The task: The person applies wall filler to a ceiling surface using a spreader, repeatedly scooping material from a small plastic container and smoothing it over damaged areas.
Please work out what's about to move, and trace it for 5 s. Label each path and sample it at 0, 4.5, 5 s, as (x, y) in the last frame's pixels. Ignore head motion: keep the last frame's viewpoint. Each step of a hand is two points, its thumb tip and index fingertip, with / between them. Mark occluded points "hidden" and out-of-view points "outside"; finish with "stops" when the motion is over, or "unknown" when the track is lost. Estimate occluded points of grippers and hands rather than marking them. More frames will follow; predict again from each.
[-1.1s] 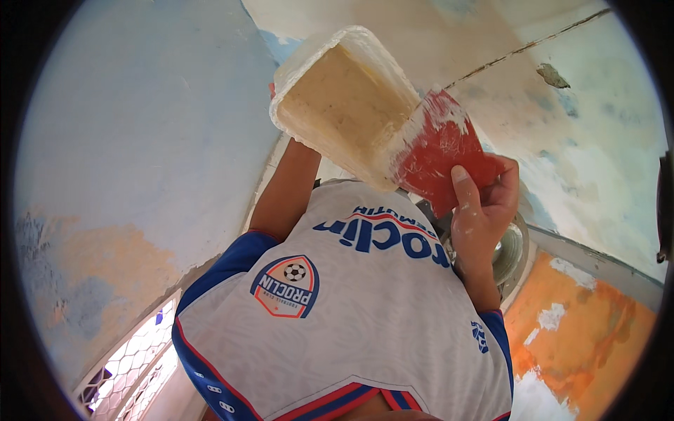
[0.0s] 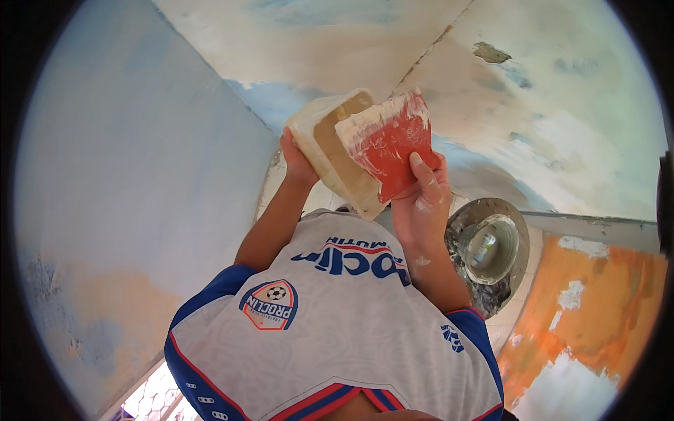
cream rectangular plastic container: (333, 147) (266, 134) (266, 129)
red plastic filler spreader: (390, 142) (519, 164) (524, 165)
left hand: (281, 125)/(319, 107) (248, 128)/(276, 117) (253, 122)/(283, 110)
right hand: (420, 158)/(423, 150) (508, 167)/(520, 167) (511, 166)/(522, 166)

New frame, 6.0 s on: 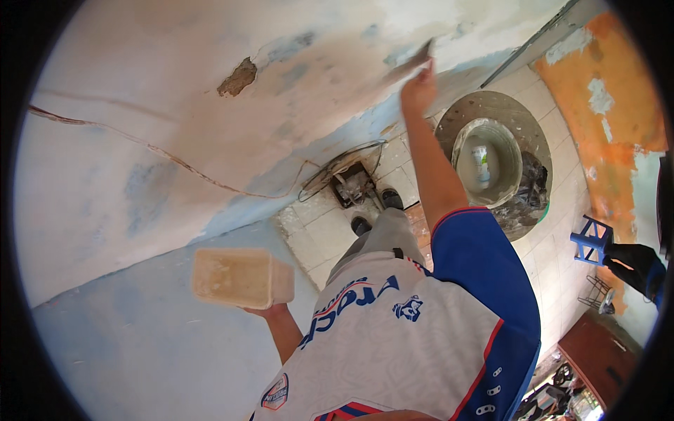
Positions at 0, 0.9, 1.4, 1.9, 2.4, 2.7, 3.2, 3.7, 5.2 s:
cream rectangular plastic container: (240, 279) hidden hidden hidden (259, 243) (255, 250) (257, 257) (257, 263) (263, 302)
red plastic filler spreader: (431, 58) (395, 111) (378, 128) (367, 127) (382, 88) (430, 85) (388, 114) (340, 133) (263, 329)
right hand: (423, 73)/(432, 61) (392, 122)/(397, 106) (378, 136)/(378, 120) (377, 125)/(375, 108) (373, 105)/(378, 88) (429, 92)/(431, 82) (391, 121)/(389, 109) (352, 138)/(350, 133) (281, 336)/(276, 330)

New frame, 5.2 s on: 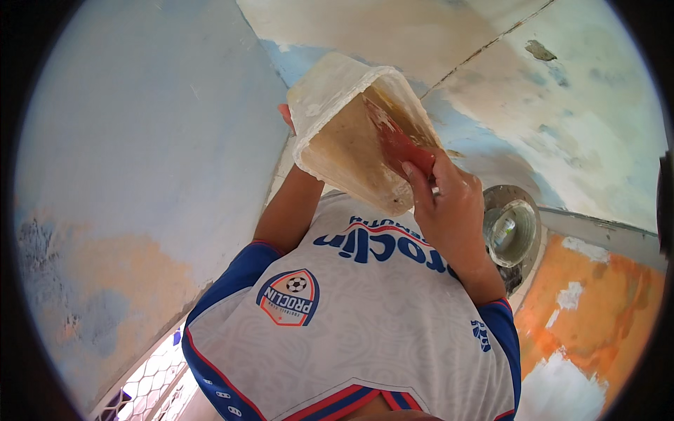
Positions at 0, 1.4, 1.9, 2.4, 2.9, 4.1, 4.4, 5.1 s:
cream rectangular plastic container: (353, 132) (369, 123) (370, 126) (388, 131) (418, 135) (475, 121) (481, 119) (465, 115)
red plastic filler spreader: (398, 142) (388, 138) (418, 142) (476, 149) (535, 171) (611, 151) (622, 180) (589, 168)
left hand: (276, 105)/(337, 74) (297, 108)/(347, 83) (309, 104)/(358, 86) (329, 106)/(365, 92) (366, 101)/(399, 94) (461, 97)/(473, 91) (469, 95)/(479, 90) (432, 78)/(454, 77)
right hand: (408, 166)/(417, 156) (398, 162)/(402, 151) (428, 162)/(429, 151) (487, 174)/(486, 158) (530, 186)/(532, 171) (599, 156)/(618, 160) (609, 175)/(624, 183) (584, 181)/(589, 174)

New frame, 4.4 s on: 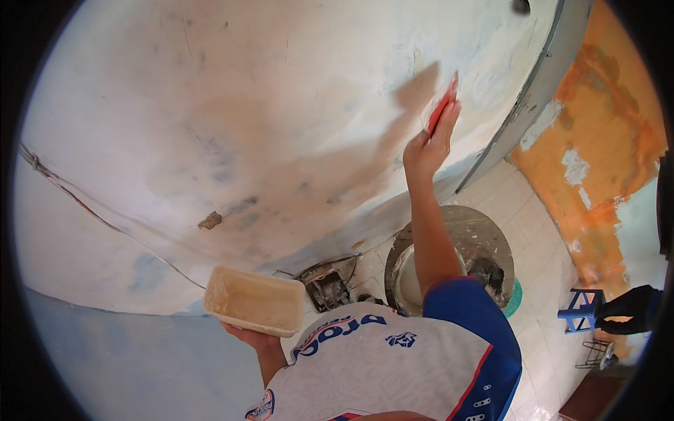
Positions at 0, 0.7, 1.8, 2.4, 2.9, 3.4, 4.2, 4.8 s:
cream rectangular plastic container: (254, 301) (263, 290) (255, 296) (254, 291) (260, 283) stops
red plastic filler spreader: (443, 104) (364, 203) (457, 137) (441, 108) (448, 102) (456, 92) (452, 100) (365, 129)
left hand: (224, 308)/(232, 286) (218, 303)/(232, 275) (207, 306)/(222, 277) (214, 306)/(227, 278) (220, 298)/(234, 270) unknown
right hand: (428, 126)/(448, 101) (374, 223)/(373, 205) (462, 139)/(470, 124) (434, 118)/(449, 101) (431, 114)/(443, 93) (448, 95)/(459, 80) (418, 107)/(420, 88) (381, 138)/(382, 117)

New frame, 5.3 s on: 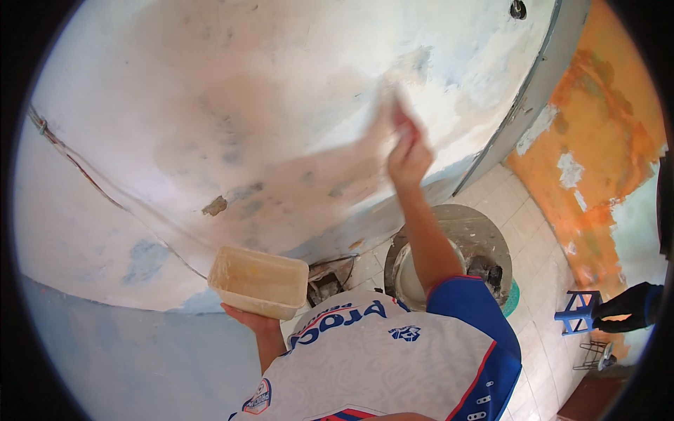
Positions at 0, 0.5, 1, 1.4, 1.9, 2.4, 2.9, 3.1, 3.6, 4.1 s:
cream rectangular plastic container: (260, 278) (260, 280) (261, 280) (262, 284) (265, 284) (267, 293) (262, 299) (260, 301) (260, 299) (263, 295)
red plastic filler spreader: (400, 114) (452, 82) (418, 81) (426, 90) (398, 107) (367, 128) (348, 145) (419, 110) (406, 111) (385, 122)
right hand: (409, 121)/(411, 105) (441, 95)/(442, 85) (413, 100)/(419, 85) (416, 109)/(422, 94) (397, 127)/(401, 109) (384, 147)/(384, 128) (360, 162)/(357, 141) (409, 130)/(413, 112) (398, 129)/(401, 109) (391, 135)/(389, 117)

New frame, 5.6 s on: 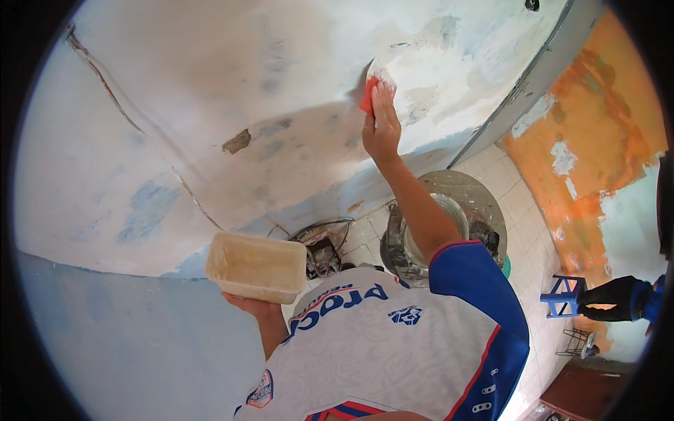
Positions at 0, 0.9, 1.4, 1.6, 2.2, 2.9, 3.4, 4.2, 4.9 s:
cream rectangular plastic container: (256, 267) (251, 287) (262, 270) (268, 259) (281, 252) (296, 235) (300, 227) (262, 249) (243, 259)
red plastic filler spreader: (376, 88) (373, 76) (308, 201) (292, 232) (323, 192) (311, 165) (340, 210) (296, 288) (264, 282)
left hand: (221, 290)/(229, 257) (212, 303)/(225, 275) (215, 284)/(232, 257) (221, 269)/(241, 245) (225, 266)/(248, 235) (227, 223)/(258, 206) (227, 220)/(259, 200) (209, 257)/(231, 227) (198, 271)/(212, 242)
right hand: (379, 106)/(382, 84) (384, 96)/(384, 73) (319, 216)/(326, 187) (303, 224)/(298, 196) (323, 180)/(315, 158) (313, 148)/(278, 139) (348, 194)/(319, 193) (286, 274)/(269, 270) (251, 263)/(239, 252)

